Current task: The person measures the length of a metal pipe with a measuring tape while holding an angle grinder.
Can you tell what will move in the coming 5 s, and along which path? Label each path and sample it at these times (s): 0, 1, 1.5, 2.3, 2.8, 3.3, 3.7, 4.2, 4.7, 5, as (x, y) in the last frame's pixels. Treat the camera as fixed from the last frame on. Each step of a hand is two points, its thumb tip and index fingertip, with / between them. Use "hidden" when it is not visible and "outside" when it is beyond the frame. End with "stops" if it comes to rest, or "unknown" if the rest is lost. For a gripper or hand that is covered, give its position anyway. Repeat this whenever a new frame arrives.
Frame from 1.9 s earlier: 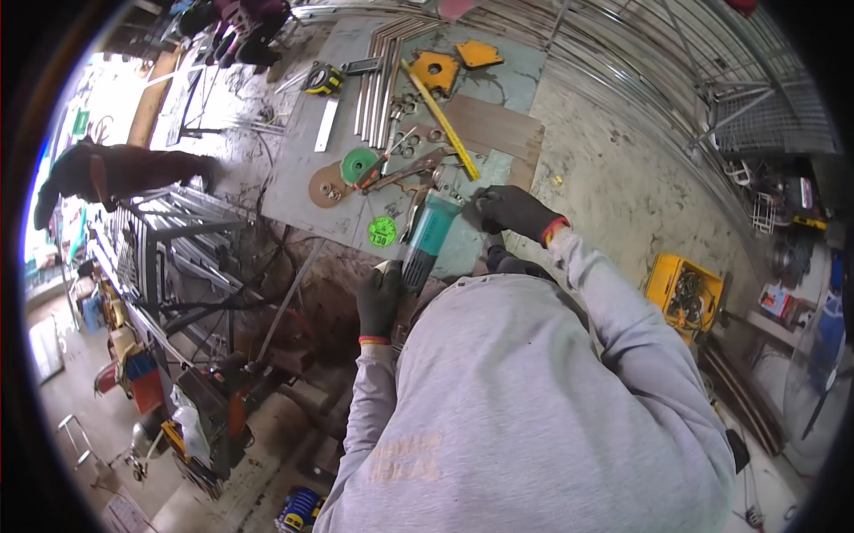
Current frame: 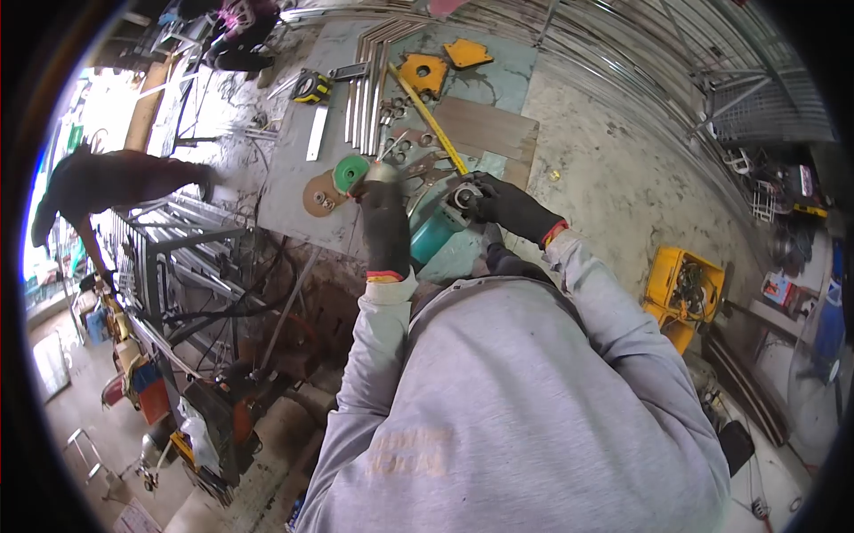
teal angle grinder: (435, 232) (440, 249) (444, 254) (446, 255) (444, 256) (441, 256) (430, 256) (426, 247) stops
left hand: (389, 184)/(394, 178) (412, 296)/(390, 277) (415, 298)/(397, 281) (414, 302)/(399, 279) (415, 301)/(398, 276) (412, 294)/(392, 274) (405, 292)/(389, 276) (367, 221)/(355, 231) (341, 251)/(335, 258) (359, 246)/(331, 247)
right hand: (469, 202)/(462, 181) (492, 235)/(480, 199) (507, 239)/(489, 206) (500, 199)/(483, 210) (485, 207)/(482, 193) (484, 249)/(481, 223) (477, 251)/(474, 201) (471, 232)/(459, 194) stops

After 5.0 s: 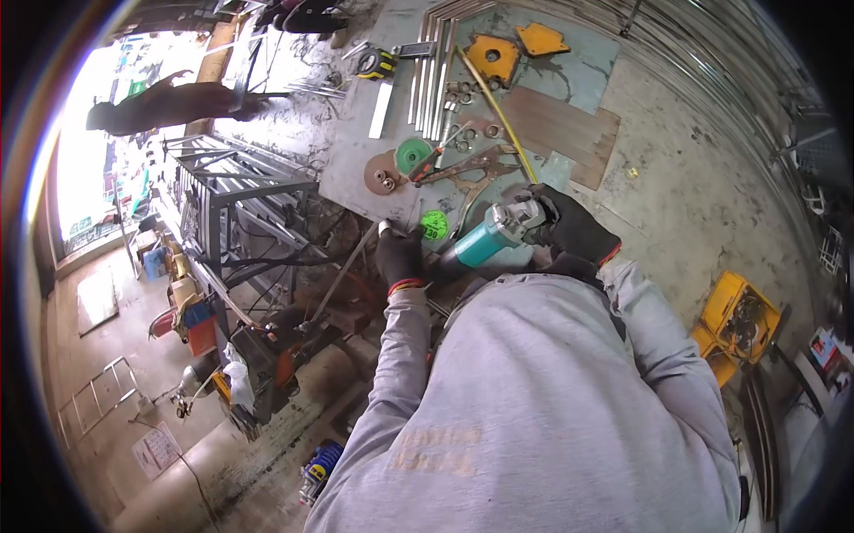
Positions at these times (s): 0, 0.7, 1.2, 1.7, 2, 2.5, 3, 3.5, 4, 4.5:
left hand: (416, 228)/(389, 224) (457, 186)/(462, 181) (502, 202)/(506, 200) (508, 213)/(505, 205) (509, 212)/(510, 201) (506, 208)/(505, 199) (506, 214)/(503, 203) (505, 212)/(505, 202) (509, 206)/(508, 195) (509, 213)/(509, 202)

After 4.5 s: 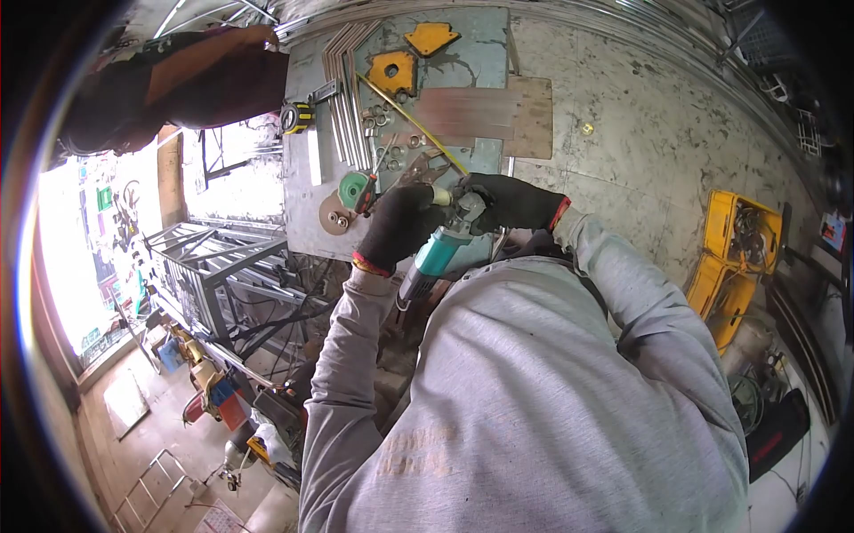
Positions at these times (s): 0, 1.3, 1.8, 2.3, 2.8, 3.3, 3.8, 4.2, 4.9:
left hand: (444, 214)/(442, 204) (443, 213)/(439, 206) (444, 211)/(443, 203) (445, 212)/(440, 207) (425, 199)/(436, 189) (423, 209)/(433, 196) (426, 207)/(432, 201) (444, 212)/(444, 202) (433, 194)/(436, 187)

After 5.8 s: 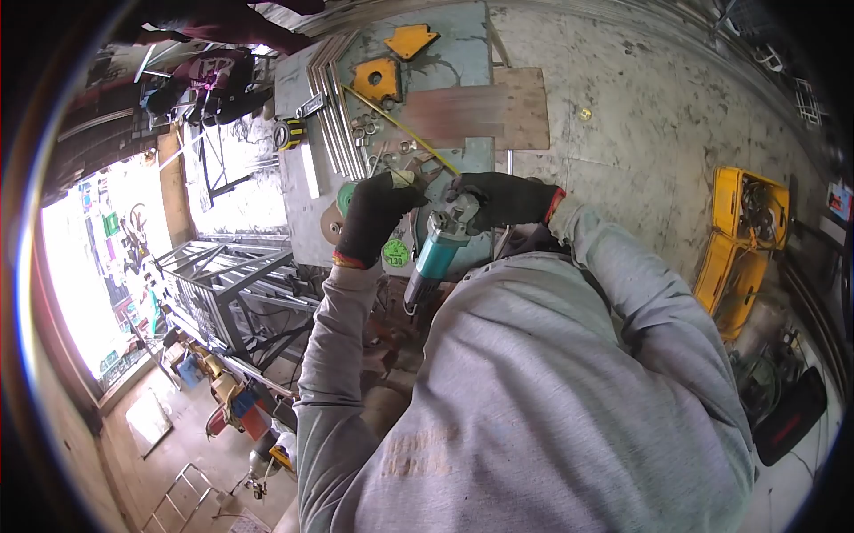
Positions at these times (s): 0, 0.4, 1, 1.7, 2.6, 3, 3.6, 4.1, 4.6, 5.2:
left hand: (415, 201)/(421, 193) (417, 211)/(423, 202) (394, 206)/(409, 195) (444, 209)/(435, 203) (446, 209)/(431, 200) (458, 203)/(445, 191) (450, 211)/(443, 191) (445, 204)/(436, 197) (446, 209)/(439, 200) (441, 213)/(443, 204)

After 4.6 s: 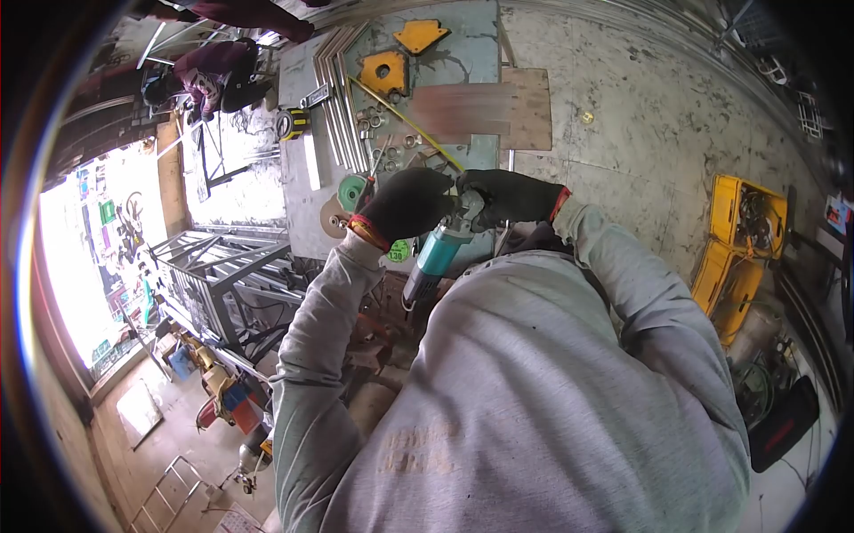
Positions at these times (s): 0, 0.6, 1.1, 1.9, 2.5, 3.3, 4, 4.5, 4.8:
left hand: (450, 204)/(443, 195) (445, 208)/(447, 200) (438, 208)/(438, 204) (411, 177)/(412, 171) (438, 207)/(439, 200) (438, 202)/(436, 197) (457, 213)/(446, 199) (446, 205)/(443, 199) (455, 211)/(445, 200)

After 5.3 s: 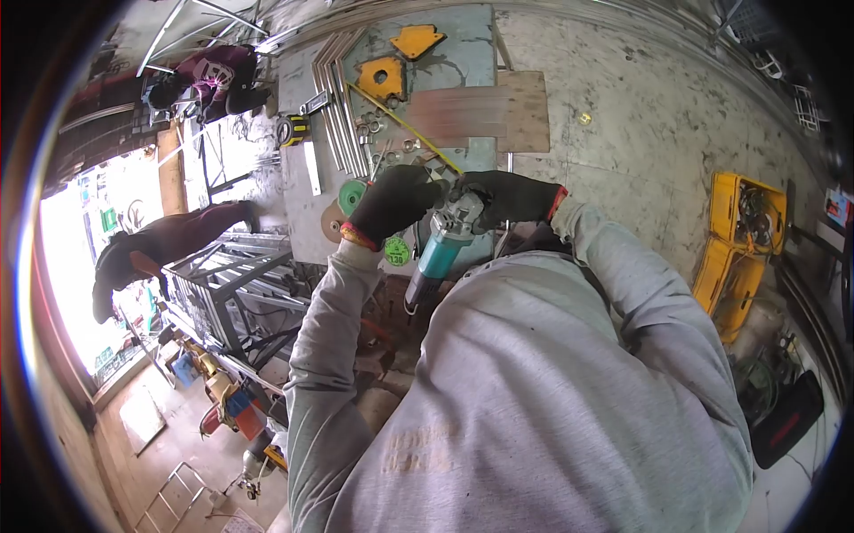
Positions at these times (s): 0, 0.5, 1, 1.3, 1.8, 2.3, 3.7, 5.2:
small thin metal hex key: (438, 185) (443, 204) (441, 187) (408, 231) (399, 243) (403, 233) hidden hidden
left hand: (432, 196)/(436, 191) (420, 208)/(431, 199) (441, 217)/(451, 208) (394, 221)/(416, 225) (416, 246)/(428, 248) (396, 245)/(407, 243) (419, 306)/(416, 296) (365, 264)/(357, 251)
right hand: (477, 232)/(452, 199) (484, 233)/(453, 203) (484, 241)/(454, 213) (488, 238)/(457, 209) (486, 262)/(459, 227) (480, 245)/(460, 208) (469, 204)/(490, 224) (595, 228)/(597, 218)

